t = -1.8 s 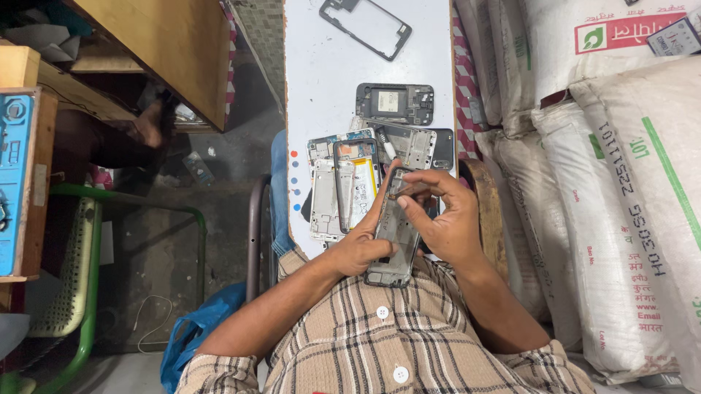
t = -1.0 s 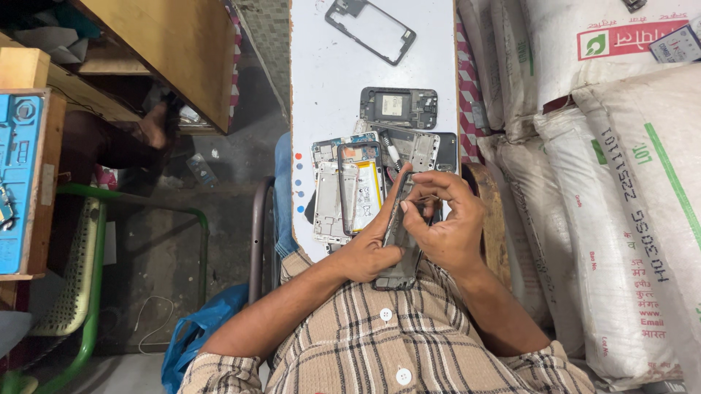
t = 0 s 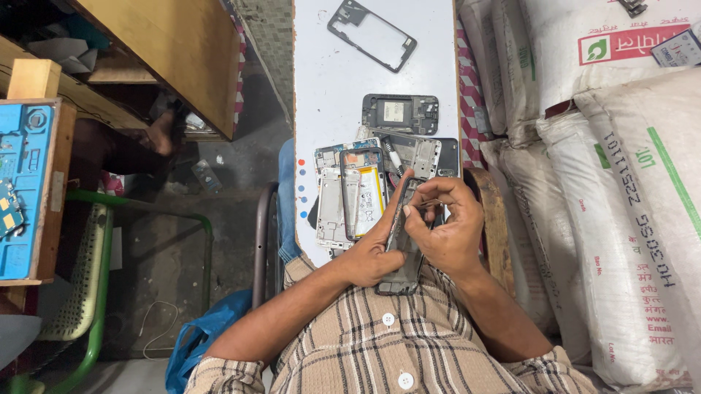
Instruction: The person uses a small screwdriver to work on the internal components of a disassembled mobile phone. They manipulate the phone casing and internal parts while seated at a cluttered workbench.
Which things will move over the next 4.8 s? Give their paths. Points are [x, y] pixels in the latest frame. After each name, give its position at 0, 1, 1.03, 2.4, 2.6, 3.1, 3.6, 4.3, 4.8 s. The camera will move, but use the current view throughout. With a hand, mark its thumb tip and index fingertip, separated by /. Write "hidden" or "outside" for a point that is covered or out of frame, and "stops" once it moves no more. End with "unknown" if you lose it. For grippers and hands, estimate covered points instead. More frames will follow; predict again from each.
grey metal phone chassis: [403, 238] [405, 236] [406, 235] [406, 234] [405, 234] [401, 230] [394, 222] [390, 223] [405, 233]
small thin screwdriver: [427, 205] [429, 203] [430, 202] [432, 200] [435, 198] [437, 199] [427, 201] [427, 206] [446, 215]
left hand: [396, 258]/[405, 175] [398, 255]/[406, 174] [398, 255]/[406, 174] [399, 256]/[404, 172] [400, 259]/[401, 170] [399, 252]/[402, 166] [396, 242]/[394, 176] [397, 244]/[395, 173] [425, 255]/[400, 164]
right hand: [408, 208]/[424, 188] [408, 207]/[423, 191] [409, 207]/[423, 190] [414, 208]/[426, 191] [418, 207]/[432, 190] [428, 203]/[440, 193] [429, 202]/[442, 192] [432, 206]/[441, 189] [451, 217]/[464, 188]

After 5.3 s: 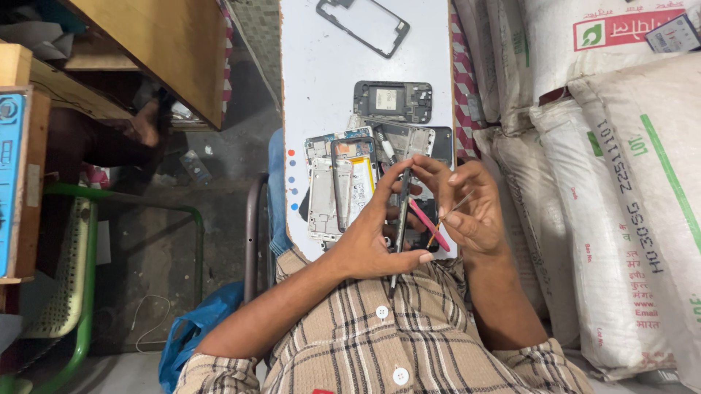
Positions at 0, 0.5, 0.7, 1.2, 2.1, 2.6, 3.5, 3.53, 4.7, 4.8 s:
grey metal phone chassis: [401, 230] [399, 233] [400, 234] [400, 233] [403, 234] [402, 233] [402, 233] [402, 233] [390, 231] [378, 227]
small thin screwdriver: [447, 218] [442, 220] [442, 219] [433, 216] [434, 208] [432, 204] [430, 201] [430, 201] [449, 173] [453, 171]
left hand: [424, 262]/[405, 161] [425, 266]/[404, 162] [434, 278]/[406, 163] [432, 269]/[400, 164] [424, 255]/[403, 166] [424, 255]/[402, 165] [414, 238]/[404, 166] [414, 238]/[403, 166] [392, 233]/[396, 161] [365, 218]/[383, 153]
right hand: [449, 219]/[454, 181] [447, 221]/[450, 182] [445, 219]/[447, 181] [436, 214]/[439, 178] [432, 213]/[438, 174] [428, 210]/[433, 171] [424, 208]/[432, 170] [424, 208]/[433, 170] [442, 178]/[447, 172] [452, 176]/[456, 169]

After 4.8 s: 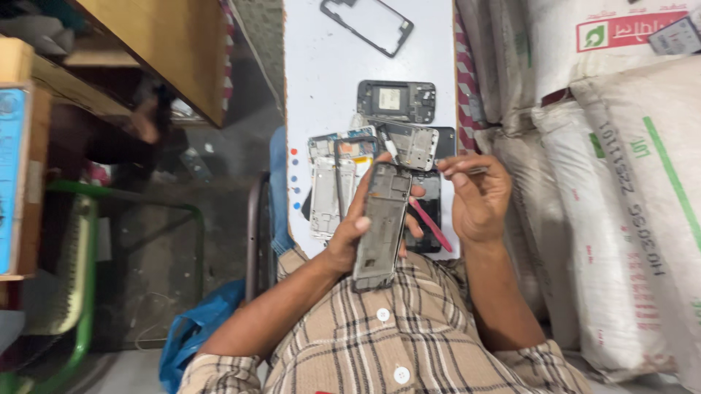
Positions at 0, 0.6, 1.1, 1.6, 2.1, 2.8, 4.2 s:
grey metal phone chassis: [381, 227] [363, 219] [377, 217] [372, 221] [354, 209] [357, 208] [376, 217]
small thin screwdriver: [458, 171] [453, 185] [420, 200] [420, 198] [420, 196] [466, 150] [443, 168]
left hand: [369, 218]/[386, 152] [332, 198]/[382, 151] [355, 209]/[374, 150] [350, 212]/[376, 150] [324, 199]/[344, 143] [336, 200]/[343, 141] [370, 212]/[365, 145]
right hand: [456, 176]/[460, 169] [445, 186]/[450, 177] [410, 207]/[409, 196] [403, 217]/[401, 202] [412, 201]/[413, 192] [463, 152]/[465, 145] [433, 174]/[438, 159]

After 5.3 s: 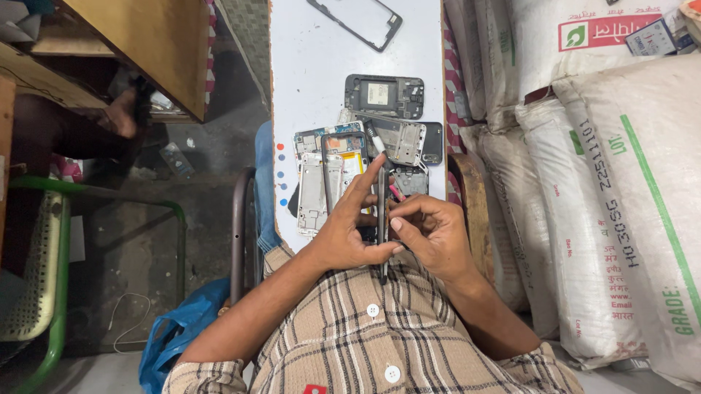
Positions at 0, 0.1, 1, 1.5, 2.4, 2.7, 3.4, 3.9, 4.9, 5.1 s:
left hand: [396, 248]/[381, 157] [397, 248]/[381, 155] [404, 257]/[378, 153] [402, 239]/[377, 149] [404, 243]/[383, 150] [406, 244]/[386, 153] [416, 257]/[391, 159] [404, 244]/[388, 154] [383, 226]/[375, 148] [364, 216]/[392, 178]
right hand: [396, 221]/[392, 215] [396, 220]/[394, 216] [398, 211]/[399, 212] [397, 209]/[396, 211] [400, 212]/[400, 213] [406, 205]/[404, 206] [408, 208]/[413, 212] [404, 206]/[403, 210] [395, 204]/[392, 203] [406, 187]/[414, 177]

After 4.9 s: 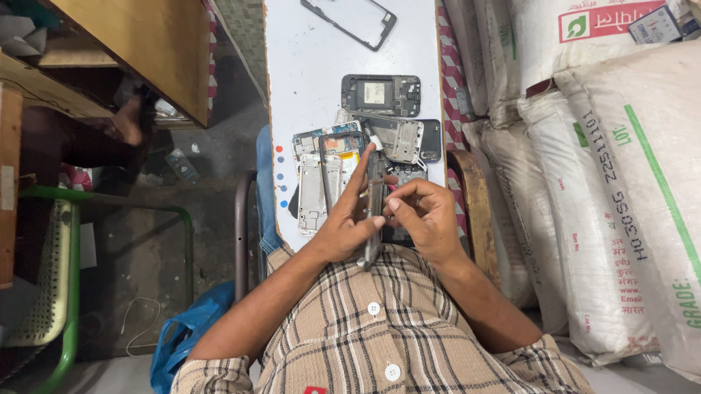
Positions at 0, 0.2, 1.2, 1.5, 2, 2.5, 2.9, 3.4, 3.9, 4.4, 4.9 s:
grey metal phone chassis: [373, 210] [373, 211] [405, 233] [389, 221] [375, 208] [376, 205] [380, 208] [381, 210] [382, 211] [388, 212] [391, 211]
left hand: [380, 223]/[370, 146] [361, 214]/[389, 175] [393, 227]/[423, 219] [377, 215]/[407, 212] [363, 201]/[397, 200] [369, 197]/[396, 195] [372, 201]/[397, 177] [377, 206]/[401, 177] [380, 206]/[402, 177] [381, 197]/[408, 194] [383, 199]/[409, 199]
right hand: [392, 201]/[389, 200] [402, 183]/[409, 173] [415, 201]/[417, 170] [394, 189]/[398, 158] [377, 176]/[379, 142] [376, 170]/[378, 139] [381, 172]/[383, 142] [386, 173]/[388, 143] [390, 174]/[390, 142] [400, 170]/[399, 149] [404, 173]/[399, 157]

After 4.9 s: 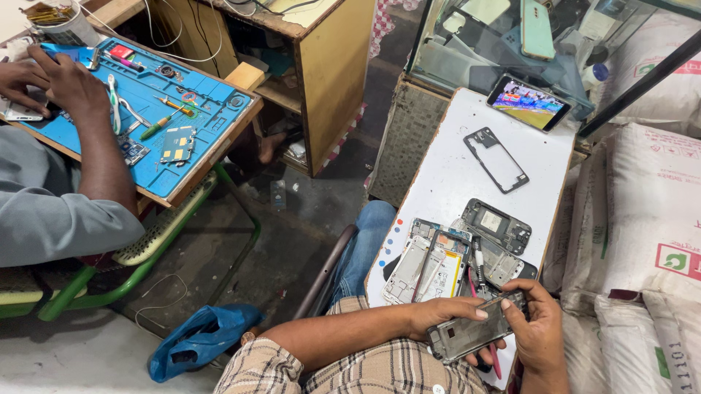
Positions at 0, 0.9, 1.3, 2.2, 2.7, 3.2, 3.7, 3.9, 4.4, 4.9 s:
grey metal phone chassis: [479, 326] [484, 324] [495, 308] [482, 308] stops
left hand: [483, 312]/[500, 327] [472, 280]/[499, 326] [480, 351]/[494, 273] [481, 341]/[498, 291] [481, 341]/[496, 290] stops
right hand: [504, 303]/[506, 288] [516, 303]/[520, 293] [532, 299]/[535, 288] [518, 300]/[520, 291] [516, 299]/[518, 290] [515, 298]/[516, 289] stops

